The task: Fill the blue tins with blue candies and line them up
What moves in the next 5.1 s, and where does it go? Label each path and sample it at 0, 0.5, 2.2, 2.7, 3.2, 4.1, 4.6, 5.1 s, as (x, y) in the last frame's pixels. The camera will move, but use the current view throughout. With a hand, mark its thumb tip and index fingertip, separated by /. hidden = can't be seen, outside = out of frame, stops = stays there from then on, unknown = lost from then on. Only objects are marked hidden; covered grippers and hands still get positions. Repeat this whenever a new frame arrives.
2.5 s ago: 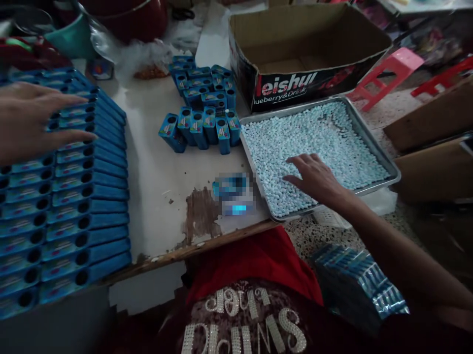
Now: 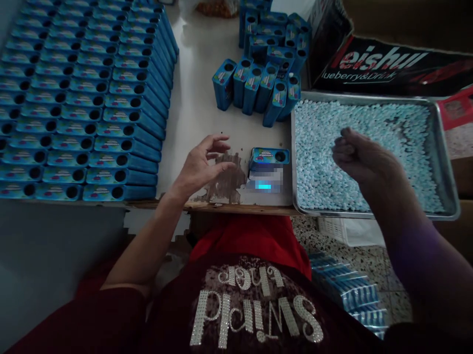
blue tin: (269, 158) (269, 158) (165, 3) hidden hidden hidden hidden hidden
blue tin: (223, 83) (223, 83) (223, 82) (256, 145) (272, 157) (272, 157) (272, 157) (282, 160)
left hand: (236, 166)/(230, 139) (262, 170)/(270, 139) (186, 25)/outside (176, 67)/(162, 46) (193, 165)/(205, 145) (218, 175)/(227, 148) (249, 179)/(246, 150) (267, 161)/(282, 151)

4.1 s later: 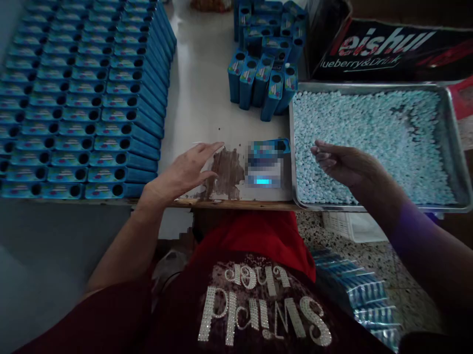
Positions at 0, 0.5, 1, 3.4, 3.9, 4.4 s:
blue tin: (269, 150) (269, 150) (280, 153) hidden hidden hidden
blue tin: (236, 75) (236, 75) (236, 75) (236, 75) (252, 114) (268, 153)
left hand: (216, 171)/(224, 144) (248, 174)/(244, 144) (265, 155)/(279, 144) (173, 0)/outside unknown
right hand: (315, 153)/(319, 143) (320, 127)/(332, 126) (309, 137)/(310, 137) (237, 66)/(246, 68) unknown

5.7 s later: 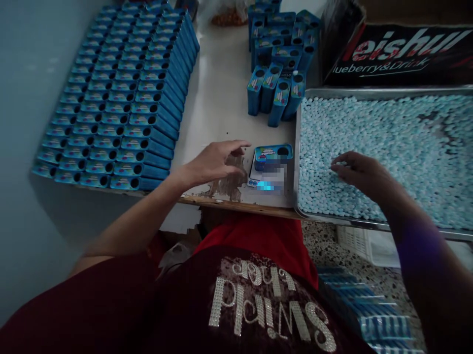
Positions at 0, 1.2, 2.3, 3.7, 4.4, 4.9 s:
left hand: (244, 172)/(251, 145) (241, 169)/(240, 146) (238, 167)/(240, 155) (231, 165)/(235, 155) (245, 166)/(246, 152) (239, 160)/(239, 151)
right hand: (327, 166)/(332, 169) (294, 149)/(279, 153) (310, 144)/(302, 140) (291, 145)/(285, 144) (271, 148)/(279, 149) (307, 158)/(306, 153)

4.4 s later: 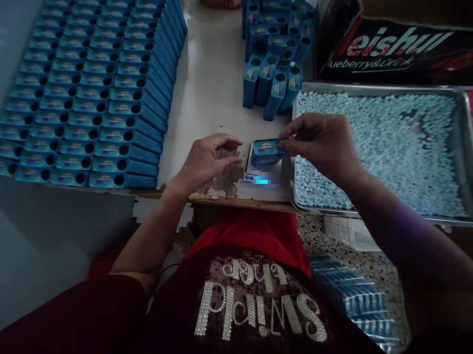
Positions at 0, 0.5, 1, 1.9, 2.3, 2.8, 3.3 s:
left hand: (241, 161)/(242, 146) (236, 154)/(235, 144) (232, 156)/(235, 146) (231, 155)/(232, 142) (233, 156)/(237, 143) (233, 155)/(235, 144) (277, 165)/(279, 137)
right hand: (270, 142)/(278, 142) (303, 152)/(301, 147) (313, 164)/(317, 165) (304, 159)/(305, 159) (311, 167)/(313, 163) (317, 164)/(313, 159) (298, 138)/(289, 135)

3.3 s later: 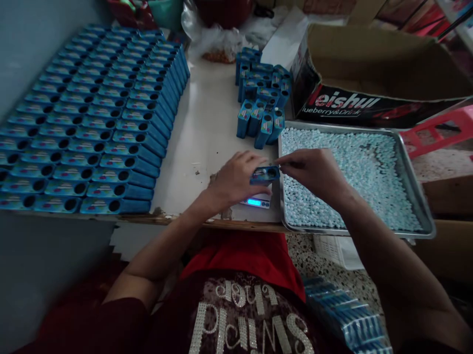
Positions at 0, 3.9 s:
left hand: (269, 189)/(269, 165) (186, 191)/(197, 184)
right hand: (286, 167)/(278, 165) (313, 176)/(312, 170)

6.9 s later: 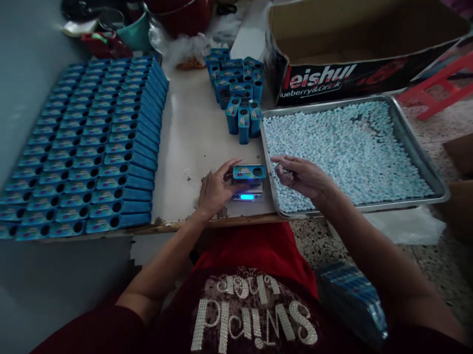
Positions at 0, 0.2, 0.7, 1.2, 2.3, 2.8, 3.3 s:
blue tin: (249, 173) (247, 173) (247, 173) (247, 173) (235, 143) (146, 161) (146, 214)
left hand: (248, 183)/(240, 161) (225, 184)/(218, 162) (199, 189)/(191, 166) (202, 192)/(197, 172) (232, 147)/(241, 140) (152, 170)/(160, 160) (142, 222)/(160, 205)
right hand: (274, 160)/(272, 160) (269, 155)/(275, 160) (266, 160)/(266, 160) (252, 159)/(256, 163) (297, 151)/(294, 143) unknown

